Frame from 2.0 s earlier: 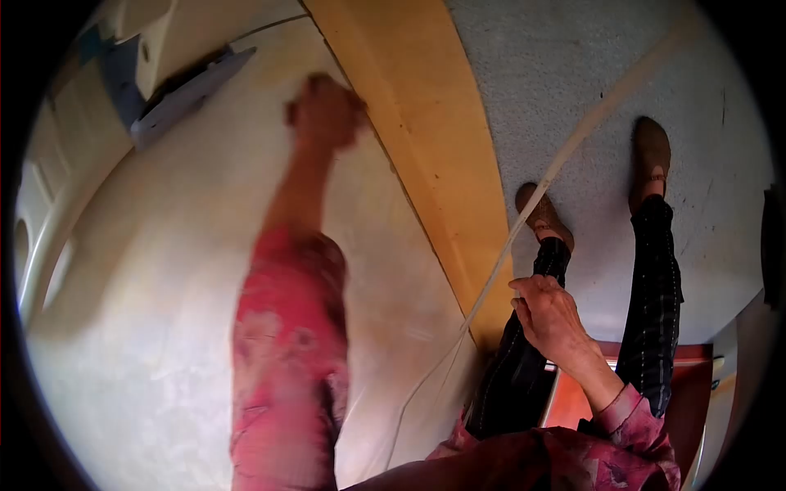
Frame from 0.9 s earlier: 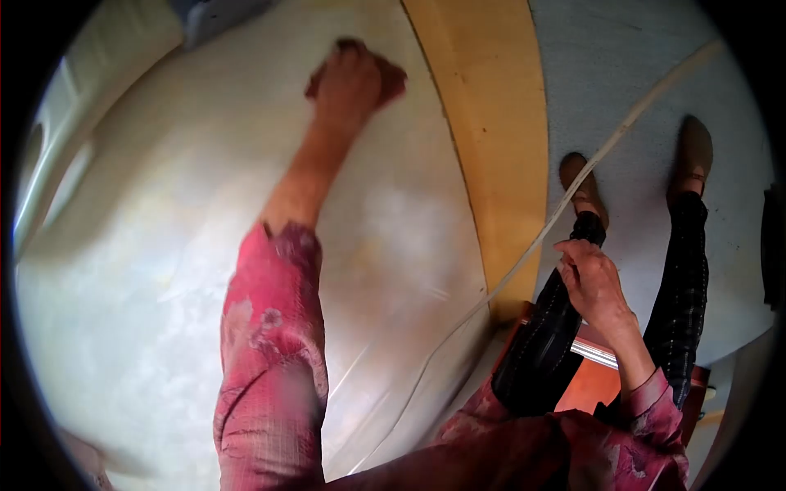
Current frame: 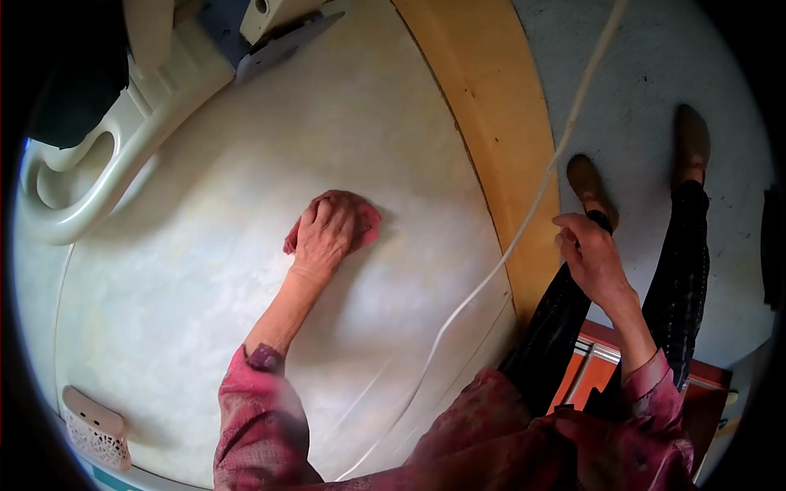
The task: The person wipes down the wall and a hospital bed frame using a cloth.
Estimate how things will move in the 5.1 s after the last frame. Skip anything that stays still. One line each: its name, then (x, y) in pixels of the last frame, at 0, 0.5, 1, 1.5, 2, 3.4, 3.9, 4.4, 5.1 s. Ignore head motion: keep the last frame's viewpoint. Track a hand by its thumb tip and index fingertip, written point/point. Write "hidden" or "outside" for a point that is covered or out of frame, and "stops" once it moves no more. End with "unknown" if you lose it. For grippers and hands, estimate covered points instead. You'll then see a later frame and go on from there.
red cleaning cloth: (341, 221) (351, 204) (351, 195) (354, 136) (351, 155) (366, 188) (369, 190) (369, 165) (348, 177)
left hand: (348, 218)/(351, 196) (361, 205)/(362, 187) (372, 197)/(361, 181) (374, 140)/(368, 122) (359, 147)/(363, 138) (372, 187)/(368, 176) (375, 187)/(375, 176) (367, 170)/(373, 157) (370, 176)/(348, 166)
right hand: (563, 239)/(561, 221) (578, 231)/(577, 213) (584, 232)/(585, 214) (583, 231)/(581, 214) (584, 222)/(583, 207) (581, 220)/(578, 204) (586, 222)/(585, 207) (579, 226)/(578, 210) (583, 219)/(580, 205)

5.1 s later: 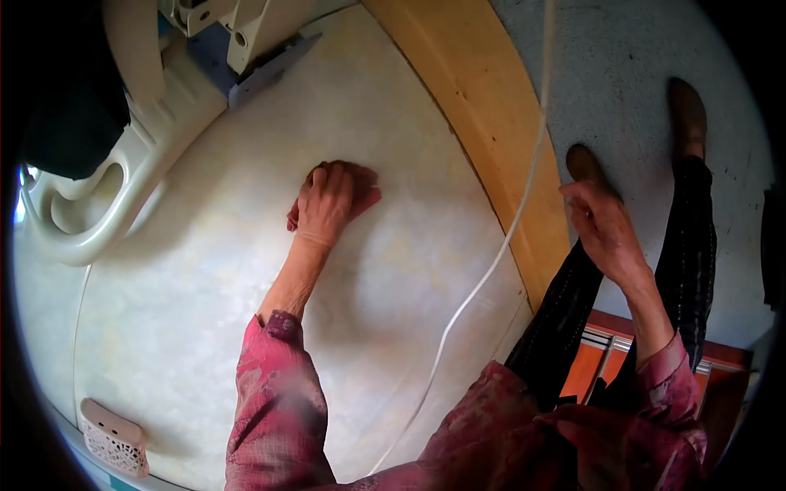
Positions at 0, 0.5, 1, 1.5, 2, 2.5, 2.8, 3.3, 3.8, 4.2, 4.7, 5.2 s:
red cleaning cloth: (344, 189) (348, 203) (347, 175) (269, 131) (221, 182) (200, 209) (140, 183) (205, 108) (167, 183) (208, 115) (132, 215) (185, 146)
left hand: (364, 186)/(343, 178) (366, 199)/(349, 190) (343, 172)/(342, 159) (276, 122)/(272, 110) (215, 177)/(212, 161) (194, 207)/(184, 184) (146, 179)/(128, 147) (201, 71)/(186, 48) (169, 182)/(171, 137) (204, 90)/(206, 57) (144, 221)/(142, 185) (175, 134)/(170, 113)
right hand: (573, 206)/(569, 192) (576, 205)/(571, 189) (569, 206)/(564, 189) (574, 206)/(567, 184) (563, 204)/(554, 184) (561, 197)/(553, 178) (543, 198)/(536, 177) (583, 187)/(574, 164) (582, 177)/(577, 156) (580, 179)/(572, 161) (570, 185)/(559, 167) (560, 195)/(551, 174)

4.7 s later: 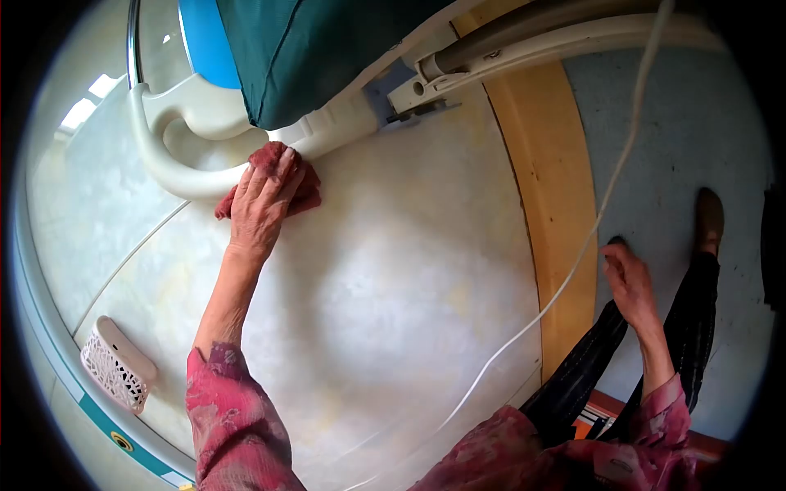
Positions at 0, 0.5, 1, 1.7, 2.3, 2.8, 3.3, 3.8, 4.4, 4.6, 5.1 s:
red cleaning cloth: (275, 179) (340, 146) (326, 187) (362, 159) (328, 207) (273, 163) (279, 160) (290, 155) (277, 184) (260, 179) (288, 168)
left hand: (283, 190)/(298, 160) (333, 132)/(336, 112) (327, 185)/(332, 166) (326, 147)/(322, 147) (292, 187)/(280, 181) (266, 124)/(266, 104) (276, 130)/(256, 140) (278, 117)/(263, 130) (266, 180)/(275, 155) (233, 154)/(224, 154) (274, 137)/(265, 136)
right hand: (610, 262)/(606, 249) (603, 268)/(599, 253) (610, 265)/(606, 249) (596, 270)/(592, 257) (591, 276)/(589, 264) (597, 261)/(592, 253) (596, 262)/(593, 254) (611, 263)/(608, 255) (617, 257)/(609, 250) (610, 258)/(602, 252) (597, 258)/(590, 254)

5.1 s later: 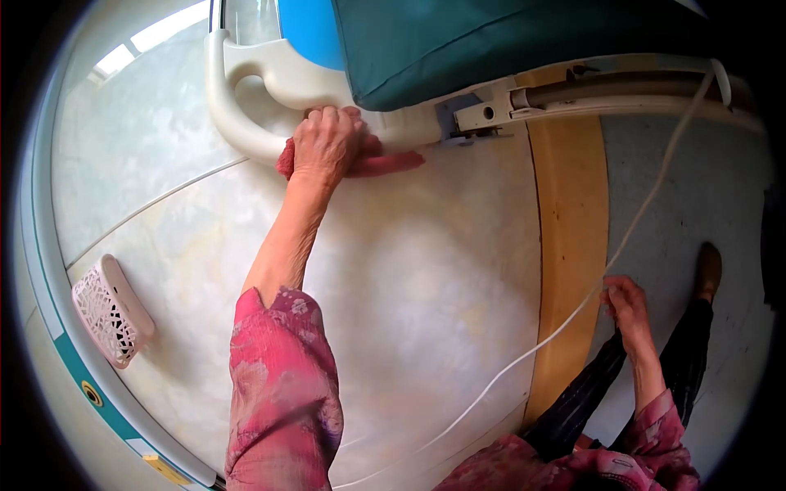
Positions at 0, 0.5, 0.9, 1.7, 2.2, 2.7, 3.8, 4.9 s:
red cleaning cloth: (356, 153) (381, 173) (387, 169) (418, 157) (419, 171) (442, 157) (340, 184) (492, 213)
left hand: (351, 121)/(341, 118) (366, 149)/(369, 135) (374, 139)/(370, 134) (407, 139)/(407, 132) (415, 145)/(418, 136) (433, 134)/(434, 129) (328, 175)/(339, 157) (484, 218)/(499, 206)
right hand: (613, 284)/(606, 281) (622, 289)/(614, 284) (628, 287)/(619, 283) (634, 278)/(624, 275) (625, 278)/(616, 275) (618, 284)/(610, 279) (620, 282)/(611, 279) (621, 293)/(614, 292)

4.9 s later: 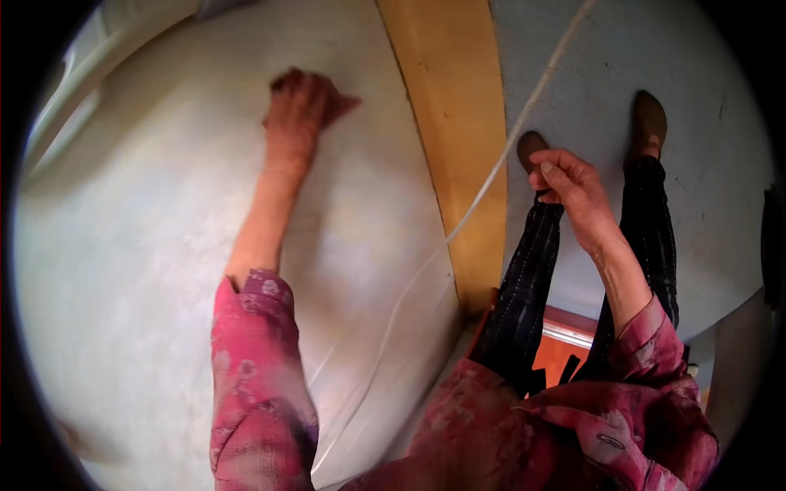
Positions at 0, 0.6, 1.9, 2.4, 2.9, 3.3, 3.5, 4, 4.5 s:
red cleaning cloth: (316, 97) (364, 93) (302, 104) (351, 182) (338, 156) (363, 192) (321, 75) (313, 46) (342, 245)
left hand: (306, 109)/(322, 84) (386, 108)/(373, 99) (310, 117)/(318, 99) (359, 197)/(359, 179) (338, 173)/(338, 155) (379, 193)/(377, 181) (356, 79)/(334, 66) (338, 73)/(330, 66) (351, 264)/(348, 258)
right hand: (547, 159)/(534, 159) (558, 162)/(545, 163) (546, 153)/(533, 154) (570, 155)/(555, 153) (573, 152)/(558, 150) (575, 152)/(560, 148) (569, 151)/(555, 151) (542, 160)/(531, 161) (557, 214)/(553, 216)

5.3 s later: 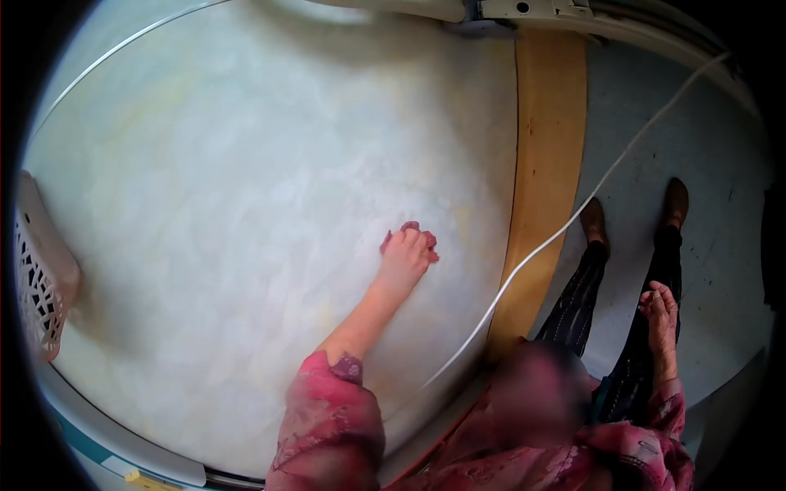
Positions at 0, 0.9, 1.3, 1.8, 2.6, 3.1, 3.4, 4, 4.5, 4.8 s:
red cleaning cloth: (410, 239) (463, 249) (464, 206) (430, 184) (482, 186) (475, 210) (305, 231) (435, 121) (121, 344) (158, 331)
left hand: (417, 248)/(417, 241) (438, 315)/(430, 281) (269, 372)/(245, 359) (252, 360)/(237, 342) (285, 371)/(267, 352) (295, 377)/(278, 355) (296, 373)/(280, 357) (293, 419)/(285, 414) unknown
right hand: (656, 288)/(649, 283) (477, 211)/(464, 203) (465, 182)/(473, 178) (466, 150)/(475, 148) (486, 152)/(490, 146) (477, 183)/(483, 175) (346, 253)/(329, 240) (423, 64)/(440, 52) (132, 321)/(92, 321) (166, 316)/(130, 332)

